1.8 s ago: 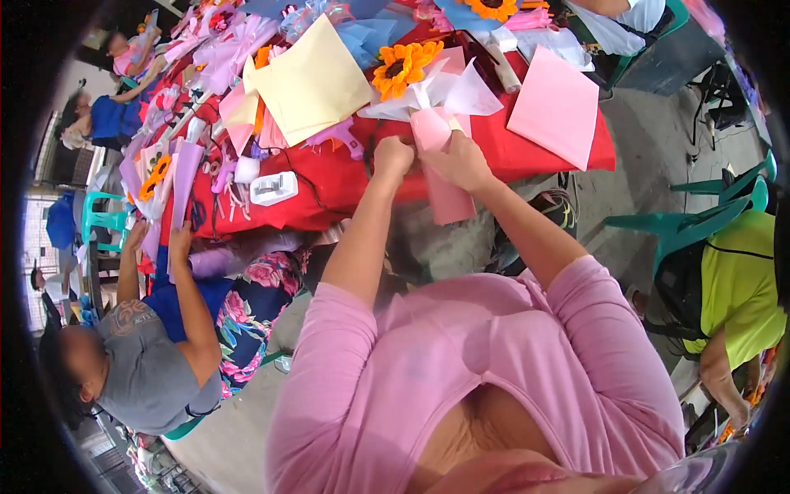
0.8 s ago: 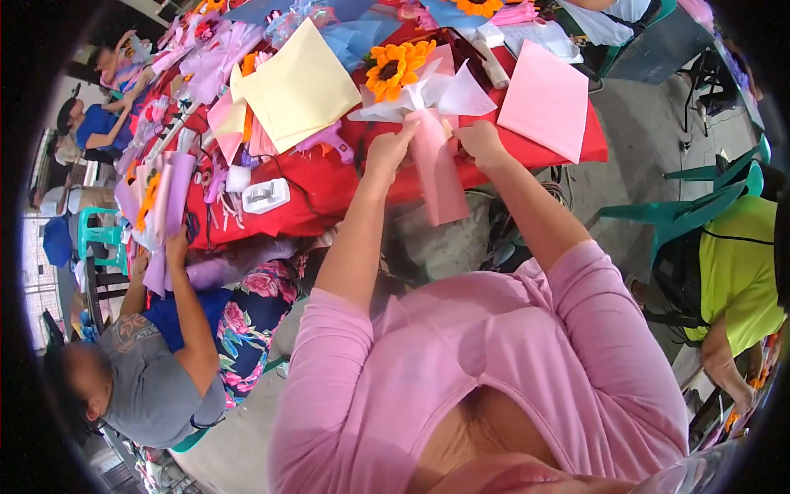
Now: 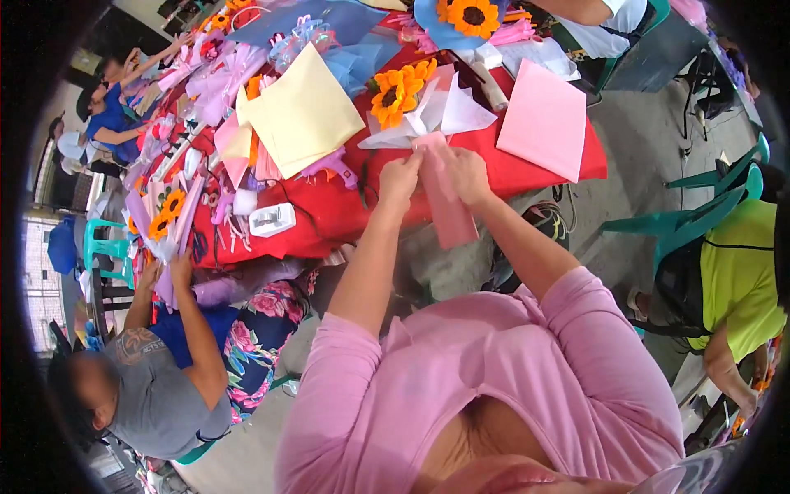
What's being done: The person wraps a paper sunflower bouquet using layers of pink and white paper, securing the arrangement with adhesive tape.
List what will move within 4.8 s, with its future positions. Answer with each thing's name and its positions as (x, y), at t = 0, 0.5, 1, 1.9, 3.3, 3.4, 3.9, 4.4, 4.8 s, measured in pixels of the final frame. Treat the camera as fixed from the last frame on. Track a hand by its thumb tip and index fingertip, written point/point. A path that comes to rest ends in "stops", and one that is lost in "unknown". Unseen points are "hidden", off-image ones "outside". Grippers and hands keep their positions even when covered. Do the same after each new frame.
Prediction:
sunflower bouquet in pink and white paper: (427, 131) (406, 87) (397, 84) (437, 134) (427, 106) (410, 95) (382, 88) (445, 110) (440, 127)
left hand: (418, 150)/(419, 172) (406, 142)/(410, 128) (399, 133)/(403, 114) (423, 160)/(435, 151) (441, 146)/(436, 130) (437, 141)/(429, 121) (414, 142)/(417, 123) (464, 142)/(440, 139) (461, 138)/(436, 153)
right hand: (441, 157)/(446, 153) (430, 163)/(450, 120) (427, 148)/(440, 104) (438, 185)/(464, 139) (439, 171)/(452, 128) (437, 165)/(441, 125) (431, 164)/(432, 116) (455, 166)/(470, 127) (450, 154)/(453, 143)

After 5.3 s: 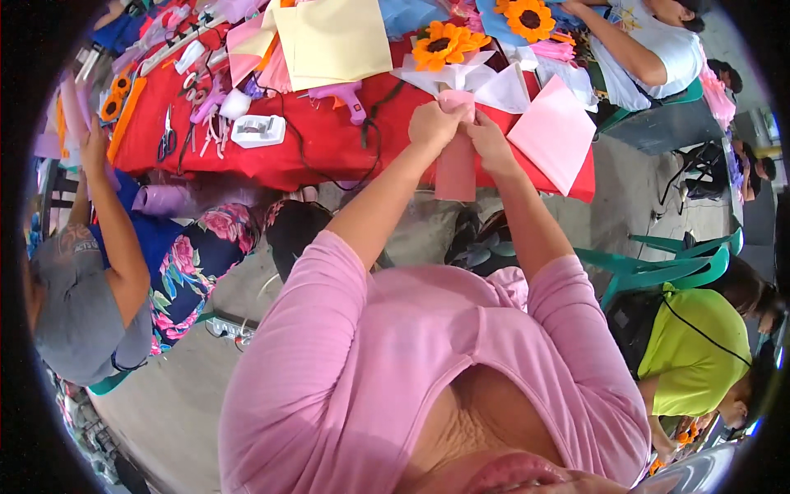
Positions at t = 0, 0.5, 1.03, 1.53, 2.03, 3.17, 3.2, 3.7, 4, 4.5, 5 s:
sunflower bouquet in pink and white paper: (456, 94) (456, 92) (463, 95) (436, 87) (436, 87) (436, 87) (436, 87) (436, 87) (436, 87) (443, 89) (454, 94)
left hand: (463, 109)/(440, 116) (458, 116)/(448, 115) (415, 126)/(399, 106) (261, 147)/(249, 111) (269, 145)/(256, 116) (261, 144)/(260, 120) (261, 144)/(260, 120) (277, 125)/(257, 100) (420, 128)/(411, 121) (440, 119)/(439, 124) (451, 121)/(434, 127)
right hand: (460, 119)/(458, 111) (461, 121)/(459, 116) (483, 121)/(489, 109) (277, 123)/(282, 118) (277, 126)/(279, 131) (287, 134)/(293, 136) (287, 135)/(294, 136) (475, 93)/(476, 71) (466, 126)/(476, 100) (457, 138)/(476, 104) (463, 133)/(503, 121)

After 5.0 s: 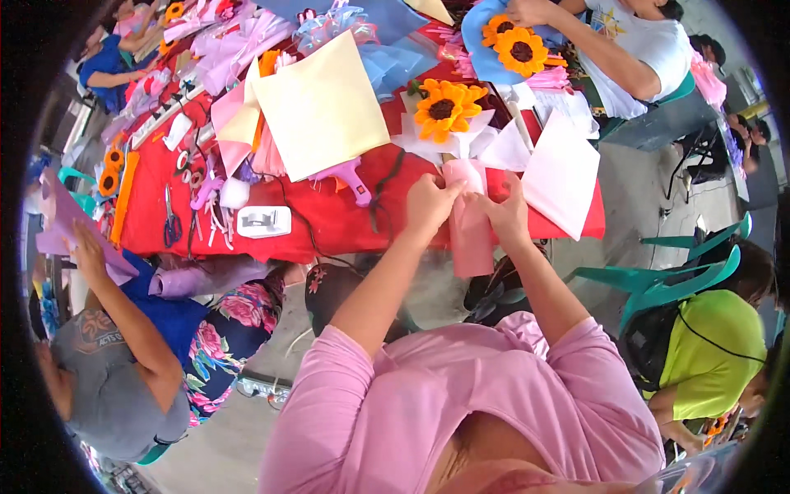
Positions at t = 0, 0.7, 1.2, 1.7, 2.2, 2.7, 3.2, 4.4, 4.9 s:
sunflower bouquet in pink and white paper: (460, 161) (464, 159) (482, 144) (523, 104) (484, 83) (521, 135) (504, 157) (512, 177) (512, 170)
left hand: (460, 184)/(443, 190) (448, 179)/(442, 188) (468, 184)/(461, 171) (479, 185)/(483, 166) (459, 176)/(475, 149) (489, 169)/(470, 142) (487, 184)/(472, 160) (500, 204)/(483, 185) (500, 206)/(486, 183)
right hand: (473, 196)/(511, 174) (459, 189)/(493, 168) (478, 191)/(507, 164) (509, 201)/(537, 155) (494, 211)/(574, 168) (509, 182)/(549, 154) (496, 191)/(534, 168) (529, 226)/(534, 211) (484, 163)/(481, 156)

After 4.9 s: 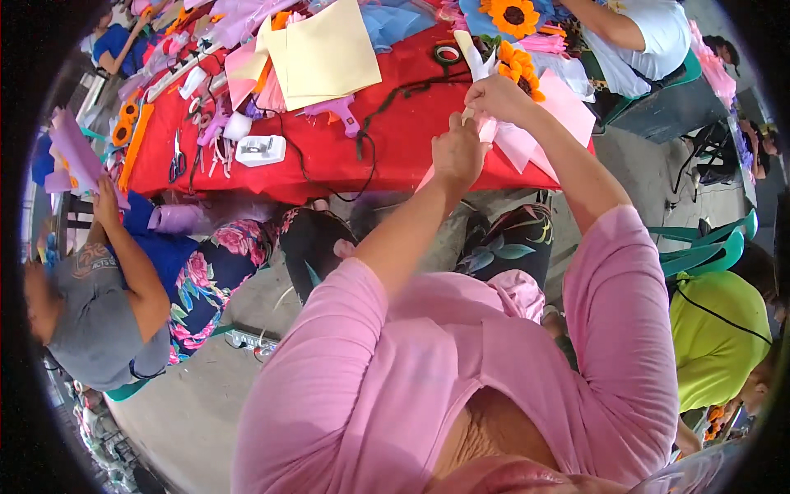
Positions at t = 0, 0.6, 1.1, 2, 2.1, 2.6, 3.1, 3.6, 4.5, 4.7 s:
sunflower bouquet in pink and white paper: (494, 106) (496, 104) (494, 104) (493, 106) (494, 108) (460, 105) (467, 103) (461, 110) (469, 101) (469, 101)
left hand: (486, 147)/(473, 125) (490, 149)/(474, 121) (487, 147)/(472, 124) (484, 140)/(466, 118) (485, 141)/(466, 119) (453, 125)/(437, 118) (452, 123)/(439, 118) (424, 128)/(411, 115) (272, 162)/(251, 135) (273, 162)/(251, 135)
right hand: (470, 104)/(469, 100) (472, 106)/(453, 74) (469, 106)/(461, 85) (479, 119)/(449, 97) (491, 122)/(453, 100) (493, 168)/(485, 166) (485, 151)/(490, 150) (422, 122)/(421, 110) (277, 146)/(286, 143) (278, 145)/(287, 141)

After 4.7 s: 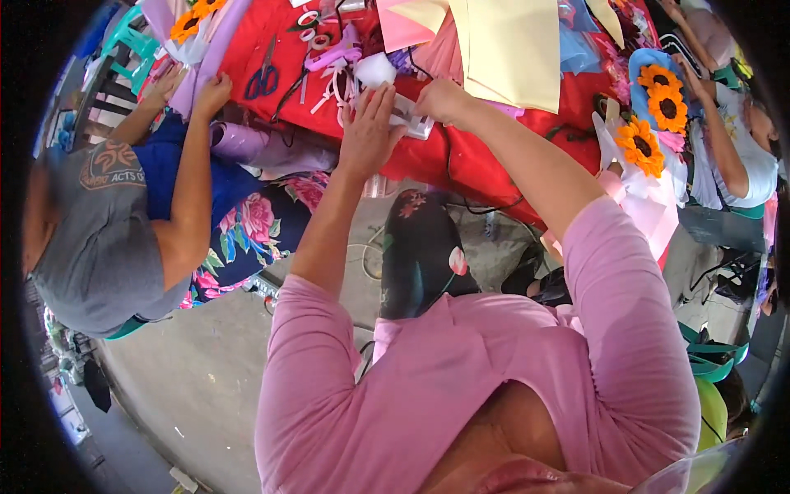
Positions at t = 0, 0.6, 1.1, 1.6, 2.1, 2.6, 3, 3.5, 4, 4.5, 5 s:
sunflower bouquet in pink and white paper: (617, 173) (617, 173) (617, 173) (617, 173) (600, 169) (602, 174) (608, 172) (608, 177) (610, 177) (612, 179) (622, 183)
left hand: (401, 129)/(390, 89) (400, 130)/(391, 91) (394, 127)/(382, 88) (435, 150)/(436, 125) (583, 176)/(557, 161) (594, 187)/(578, 176) (602, 182)/(589, 179) (603, 171)/(596, 175) (608, 181)/(599, 181) (601, 182)/(589, 181) (605, 183)/(597, 180)
right hand: (413, 113)/(422, 113) (428, 126)/(432, 129) (448, 164)/(453, 153) (550, 220)/(556, 202) (607, 251)/(607, 239) (593, 217)/(595, 211) (596, 246)/(599, 236) (609, 216)/(605, 207) (605, 212)/(606, 204) (607, 212)/(616, 204) (618, 213)/(636, 206)

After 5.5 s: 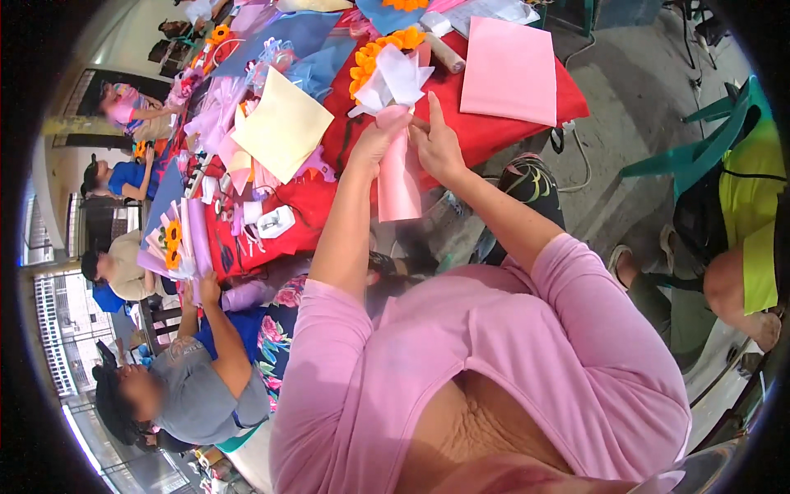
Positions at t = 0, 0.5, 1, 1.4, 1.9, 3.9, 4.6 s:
sunflower bouquet in pink and white paper: (394, 109) (381, 112) (358, 117) (312, 111) (338, 102) (352, 114) (361, 108)
left hand: (403, 115)/(406, 120) (395, 127)/(393, 131) (364, 136)/(372, 140) (340, 160)/(336, 132) (354, 133)/(340, 103) (391, 112)/(402, 107) (403, 111)/(409, 104)
right hand: (415, 129)/(436, 97) (411, 135)/(424, 95) (424, 112)/(425, 94) (430, 126)/(437, 98) (384, 69)/(419, 43) (390, 108)/(381, 80) (398, 99)/(386, 72)

